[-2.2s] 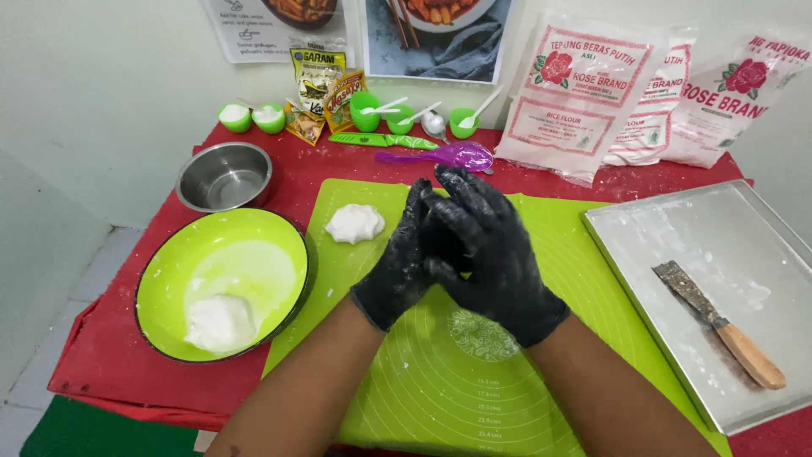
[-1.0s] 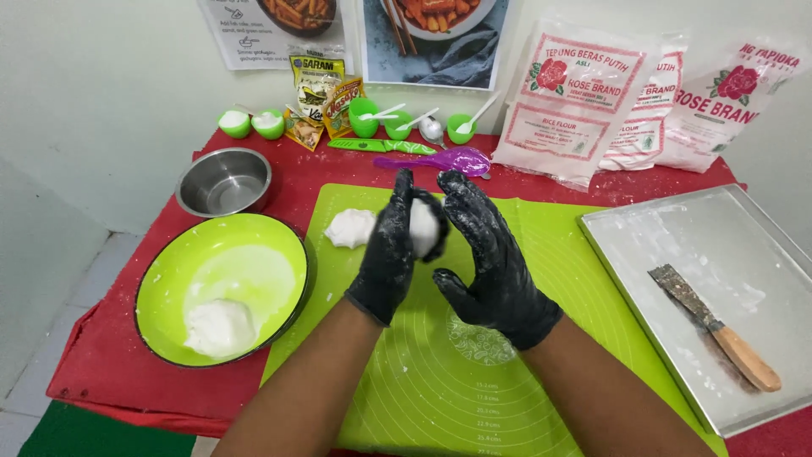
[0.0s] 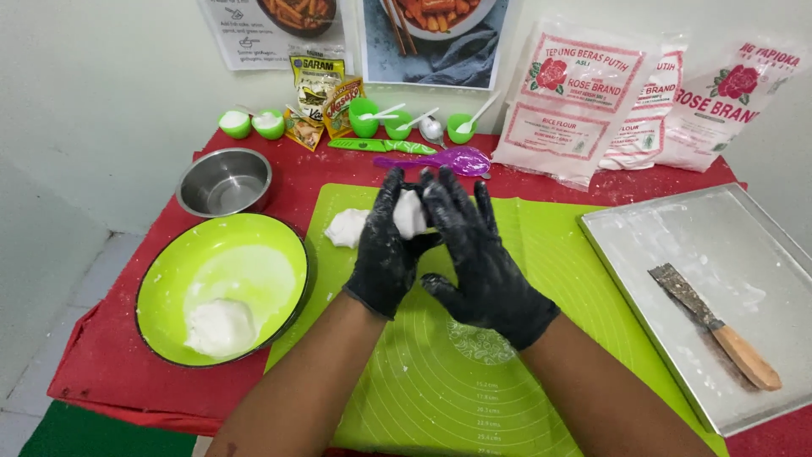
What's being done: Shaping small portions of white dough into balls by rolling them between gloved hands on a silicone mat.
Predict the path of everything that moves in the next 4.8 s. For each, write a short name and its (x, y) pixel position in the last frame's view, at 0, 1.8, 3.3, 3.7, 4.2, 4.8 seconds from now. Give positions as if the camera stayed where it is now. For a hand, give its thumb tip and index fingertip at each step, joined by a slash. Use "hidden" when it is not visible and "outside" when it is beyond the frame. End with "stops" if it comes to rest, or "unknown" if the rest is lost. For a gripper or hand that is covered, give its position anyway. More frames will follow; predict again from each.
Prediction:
small white dough ball: (410, 215) (443, 235) hidden hidden (424, 248) (465, 247)
left hand: (403, 173)/(425, 190) (408, 188)/(446, 186) (414, 191)/(461, 196) (444, 192)/(487, 213) (391, 171)/(417, 175) (399, 184)/(437, 187)
right hand: (420, 275)/(428, 196) (421, 267)/(429, 207) (446, 244)/(444, 221) (462, 225)/(487, 265) (433, 295)/(441, 189) (434, 243)/(436, 214)

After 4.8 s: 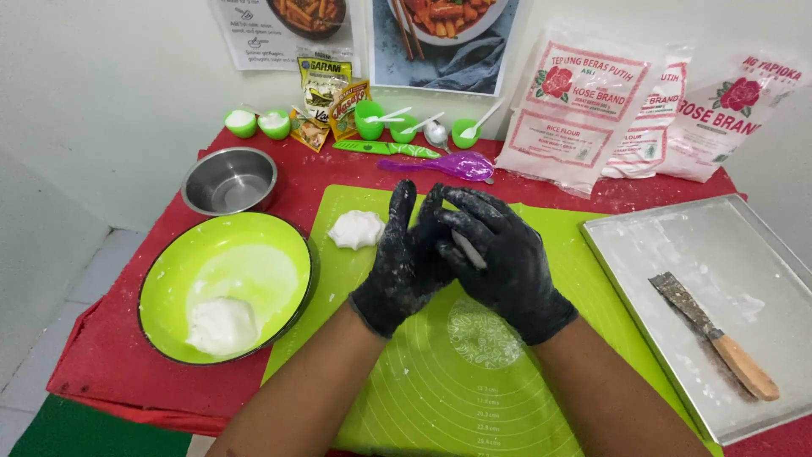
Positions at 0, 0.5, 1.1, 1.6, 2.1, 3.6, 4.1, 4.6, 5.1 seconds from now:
small white dough ball: (469, 250) (511, 248) (459, 245) (423, 243) (469, 246) hidden (471, 232) (416, 242) (488, 256)
left hand: (405, 187)/(442, 190) (442, 199)/(483, 201) (443, 207)/(461, 202) (408, 183)/(404, 222) (421, 186)/(460, 188) (433, 192)/(462, 200) (440, 183)/(481, 189) (403, 176)/(406, 230) (430, 194)/(474, 197)
right hand: (438, 246)/(441, 217) (471, 218)/(495, 258) (401, 291)/(428, 204) (460, 283)/(475, 186) (430, 251)/(444, 197) (449, 248)/(451, 229) (450, 262)/(459, 224) (460, 291)/(465, 195) (447, 249)/(453, 222)

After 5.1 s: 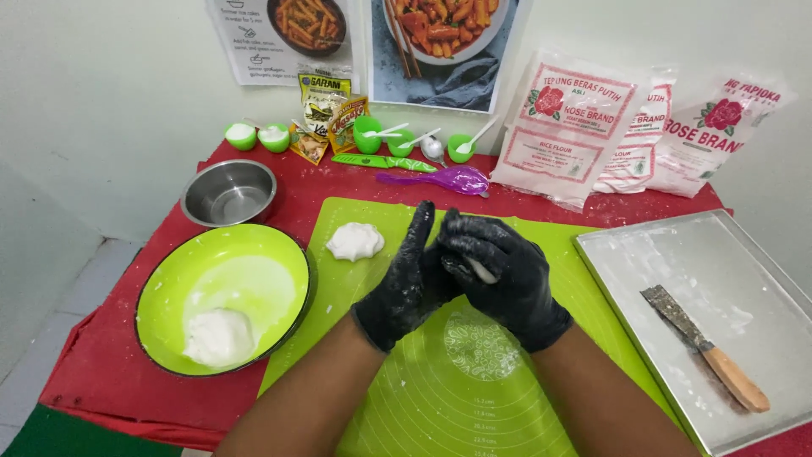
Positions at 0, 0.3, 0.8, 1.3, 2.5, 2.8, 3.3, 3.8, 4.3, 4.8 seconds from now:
small white dough ball: (483, 268) (491, 266) (423, 249) (418, 245) (412, 241) (417, 255) (427, 254) (436, 253) (415, 251) (505, 254)
left hand: (427, 207)/(469, 211) (438, 210)/(477, 222) (423, 191)/(455, 208) (399, 190)/(412, 222) (396, 195)/(417, 213) (403, 193)/(407, 223) (432, 205)/(467, 216) (420, 193)/(441, 207) (400, 195)/(412, 216) (440, 212)/(463, 217)
right hand: (444, 261)/(449, 234) (492, 216)/(477, 259) (411, 294)/(414, 219) (438, 284)/(450, 210) (414, 320)/(428, 220) (436, 300)/(446, 223) (466, 246)/(466, 250) (417, 287)/(422, 229) (431, 293)/(439, 222) (466, 240)/(469, 240)

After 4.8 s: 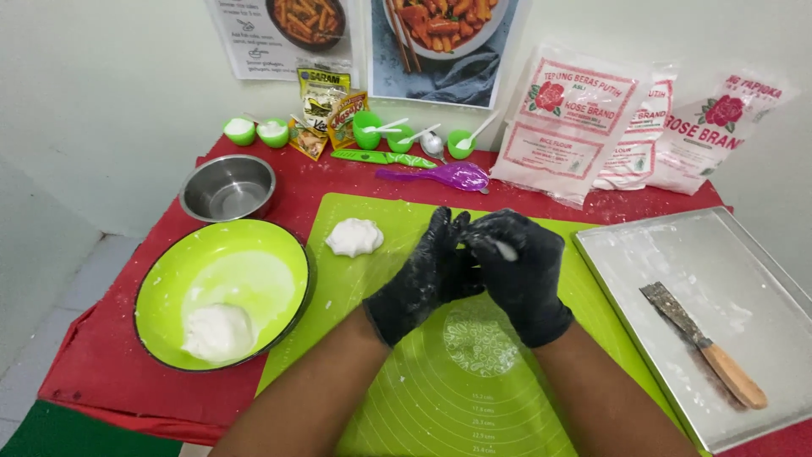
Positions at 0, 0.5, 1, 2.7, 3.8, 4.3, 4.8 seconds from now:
small white dough ball: (505, 250) (521, 233) (475, 240) (477, 266) hidden hidden (464, 248)
left hand: (440, 208)/(463, 213) (439, 204)/(475, 213) (408, 223)/(434, 186) (448, 224)/(481, 212) (411, 182)/(461, 174) (363, 191)/(405, 158) (407, 205)/(457, 183)
right hand: (466, 236)/(469, 236) (546, 193)/(502, 209) (468, 229)/(465, 176) (475, 263)/(474, 184) (441, 342)/(425, 274) (410, 318)/(395, 233) (480, 259)/(462, 184)

